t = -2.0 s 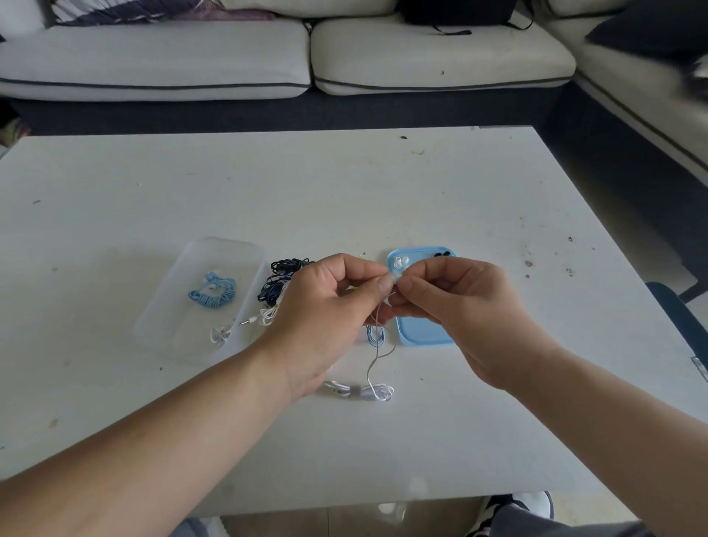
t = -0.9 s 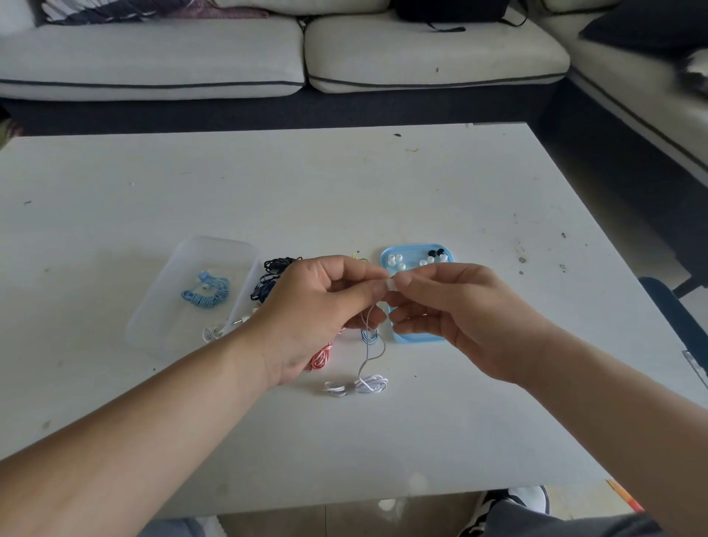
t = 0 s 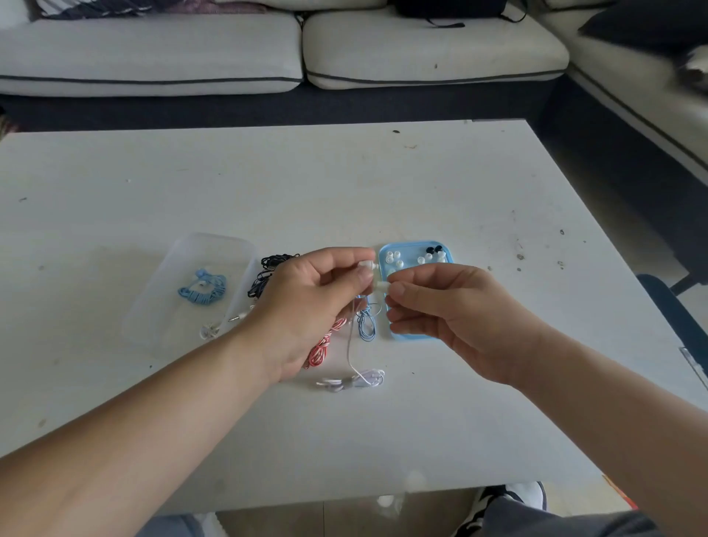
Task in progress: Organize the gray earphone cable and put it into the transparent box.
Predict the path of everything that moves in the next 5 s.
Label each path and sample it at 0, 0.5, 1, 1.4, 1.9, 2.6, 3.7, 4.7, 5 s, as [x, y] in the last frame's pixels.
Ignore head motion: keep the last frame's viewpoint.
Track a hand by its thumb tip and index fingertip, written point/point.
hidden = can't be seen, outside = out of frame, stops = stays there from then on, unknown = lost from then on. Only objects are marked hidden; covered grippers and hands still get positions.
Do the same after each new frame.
gray-white earphones with gray strap: [353, 373] [362, 379] [363, 380] [357, 381] [357, 381] [355, 364] [351, 364] [370, 385] [361, 378]
left hand: [366, 273]/[373, 258] [385, 279]/[393, 260] [389, 291]/[402, 285] [377, 288]/[389, 282] [373, 287]/[385, 279] [377, 272]/[385, 264] [374, 269]/[381, 264] [374, 365]/[378, 350] [358, 391]/[359, 368]
right hand: [396, 296]/[392, 293] [422, 294]/[421, 285] [456, 308]/[451, 311] [460, 308]/[448, 312] [460, 302]/[453, 308] [398, 283]/[395, 275] [393, 284]/[385, 277] [376, 325]/[385, 341] [377, 334]/[389, 352]

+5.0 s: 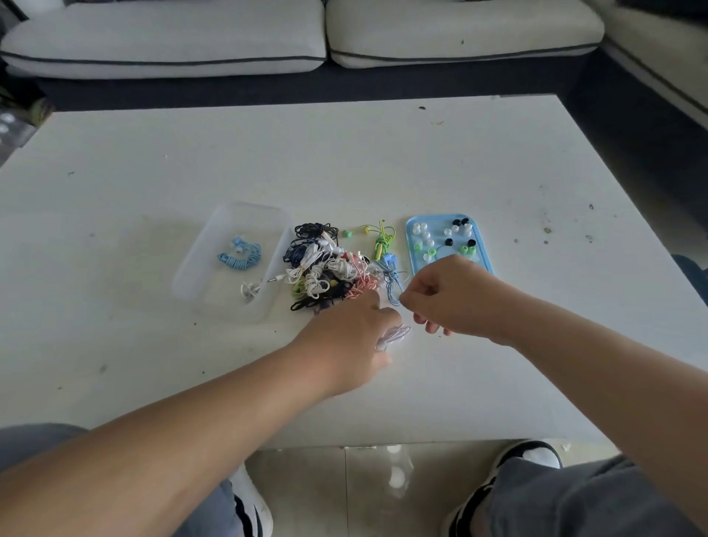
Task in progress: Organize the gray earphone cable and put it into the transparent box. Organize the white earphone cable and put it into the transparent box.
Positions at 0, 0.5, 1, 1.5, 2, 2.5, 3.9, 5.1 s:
gray-white earphones with gray strap: [392, 337] [309, 237] hidden hidden hidden hidden [241, 279] [241, 279]
white coiled earphones: [315, 255] [315, 255] [315, 255] [325, 251] [317, 215] [318, 191] [374, 303] [392, 287]
left hand: [387, 351]/[388, 331] [303, 248]/[307, 243] [225, 273]/[225, 264] [288, 251]/[297, 244] [307, 219]/[313, 198] [328, 169]/[306, 166] [415, 273]/[412, 265] [425, 247]/[428, 242]
right hand: [407, 296]/[418, 315] [350, 225]/[343, 234] [302, 242]/[302, 234] [351, 279]/[359, 281] [341, 269]/[347, 271] [343, 257]/[314, 238] [419, 278]/[406, 278] [435, 267]/[425, 271]

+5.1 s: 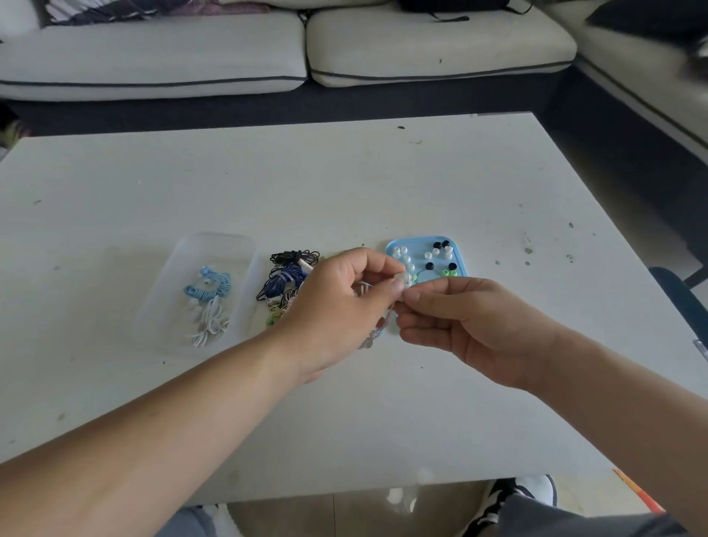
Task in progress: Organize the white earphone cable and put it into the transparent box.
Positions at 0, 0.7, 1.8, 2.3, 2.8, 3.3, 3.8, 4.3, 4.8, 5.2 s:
white coiled earphones: [372, 316] [374, 314] [361, 297] [363, 295] [360, 291] [355, 283] [359, 297] [359, 304] [368, 304] [373, 309]
translucent white ear tip: hidden hidden [410, 260] [403, 257] [396, 253] [385, 249] [395, 252] [399, 260] [401, 260] hidden
left hand: [400, 280]/[403, 274] [395, 288]/[396, 277] [386, 260]/[387, 252] [391, 264]/[394, 258] [383, 254]/[386, 249] [376, 250]/[377, 245] [384, 256]/[382, 252] [384, 265]/[389, 256] [388, 273]/[394, 258] [390, 287]/[392, 261]
right hand: [410, 301]/[401, 305] [489, 275]/[470, 272] [419, 268]/[409, 262] [415, 264]/[405, 269] [402, 262]/[392, 266] [394, 259]/[385, 262] [404, 255]/[401, 257] [410, 268]/[392, 267] [412, 260]/[396, 267] [461, 278]/[461, 285]

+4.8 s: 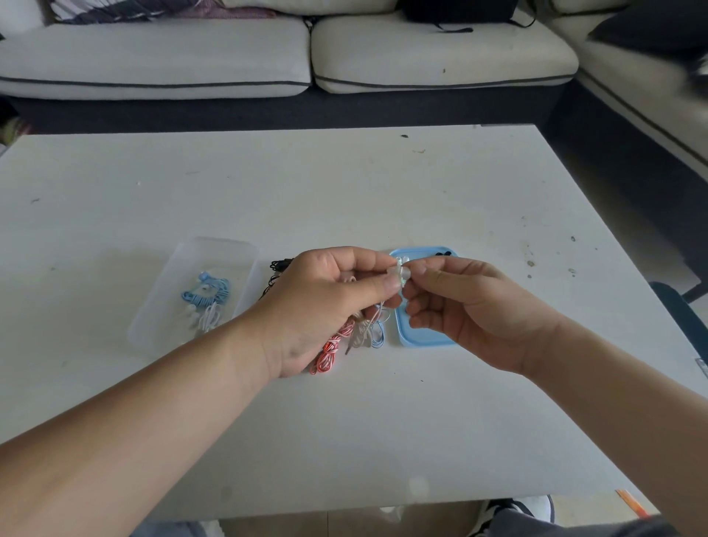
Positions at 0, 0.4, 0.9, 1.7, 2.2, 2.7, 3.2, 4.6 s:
white coiled earphones: [371, 317] [375, 322] [368, 322] [356, 297] [356, 299] [355, 300] [360, 300] [231, 304]
translucent white ear tip: hidden hidden hidden [396, 253] [388, 258] [385, 265] [390, 262] hidden
left hand: [392, 286]/[397, 271] [393, 300]/[395, 273] [387, 299]/[387, 274] [378, 275]/[373, 242] [378, 271]/[366, 234] [377, 270]/[361, 236] [381, 271]/[372, 244] [236, 267]/[233, 256]
right hand: [416, 273]/[400, 279] [463, 290]/[464, 298] [462, 305]/[457, 311] [411, 263]/[399, 260] [400, 270]/[391, 268] [393, 271]/[389, 267] [404, 262]/[389, 268] [271, 285]/[267, 297]

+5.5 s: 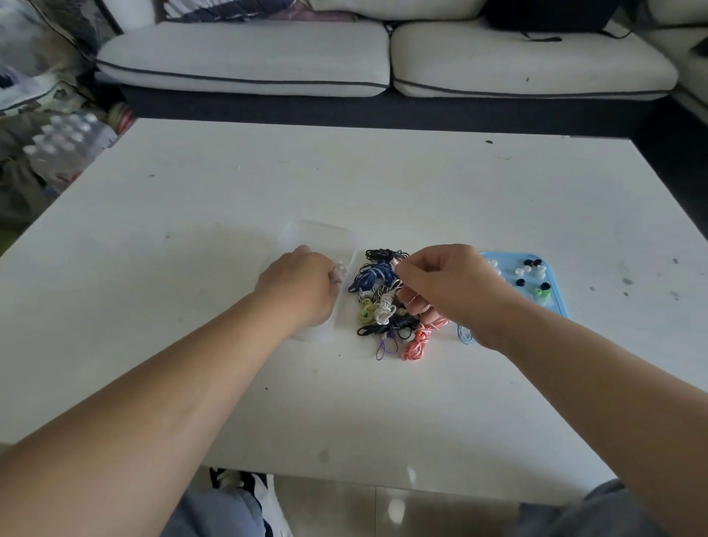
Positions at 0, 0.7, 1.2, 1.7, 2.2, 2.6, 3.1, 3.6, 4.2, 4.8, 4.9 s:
white bundled earphones: hidden [419, 301] [425, 272] [425, 237] [440, 256] [438, 261] [440, 265] [437, 260] [476, 257] [508, 301] [510, 305]
left hand: [334, 274]/[321, 291] [430, 307]/[426, 296] [437, 236]/[400, 261] [426, 189]/[430, 229] [452, 247]/[455, 232] [445, 242]/[450, 236] [451, 244]/[459, 238] [442, 234]/[445, 220] [476, 247]/[480, 242] [523, 276]/[525, 273] [527, 281]/[529, 277]
right hand: [406, 271]/[400, 284] [476, 301]/[441, 292] [445, 298]/[441, 280] [450, 259]/[428, 250] [463, 253]/[450, 250] [461, 247]/[448, 249] [463, 246]/[458, 247] [461, 253]/[454, 247] [485, 267]/[477, 271] [612, 307]/[601, 308] [596, 312]/[591, 314]

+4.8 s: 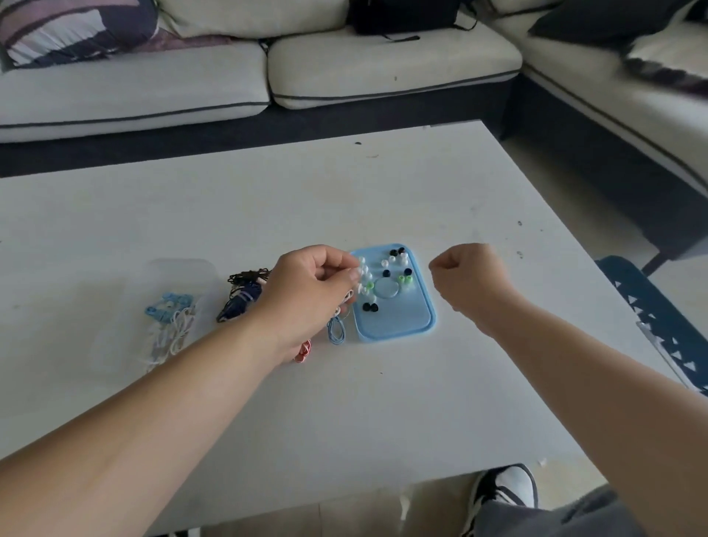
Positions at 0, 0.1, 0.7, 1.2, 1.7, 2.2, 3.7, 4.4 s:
white bundled earphones: [346, 299] [349, 302] [343, 301] [298, 285] [279, 270] [288, 265] [295, 296] [294, 303]
translucent white ear tip: hidden hidden hidden [326, 255] [300, 251] [301, 249] hidden hidden
left hand: [355, 272]/[356, 269] [359, 276]/[361, 272] [353, 279]/[354, 275] [303, 259]/[306, 249] [281, 254]/[284, 243] [285, 255]/[289, 247] [305, 266]/[311, 262] [321, 277]/[320, 259]
right hand: [452, 280]/[443, 283] [444, 287]/[438, 290] [427, 284]/[420, 290] [330, 262]/[330, 256] [306, 262]/[302, 255] [304, 263]/[299, 260] [345, 254]/[344, 259] [409, 290]/[409, 295]

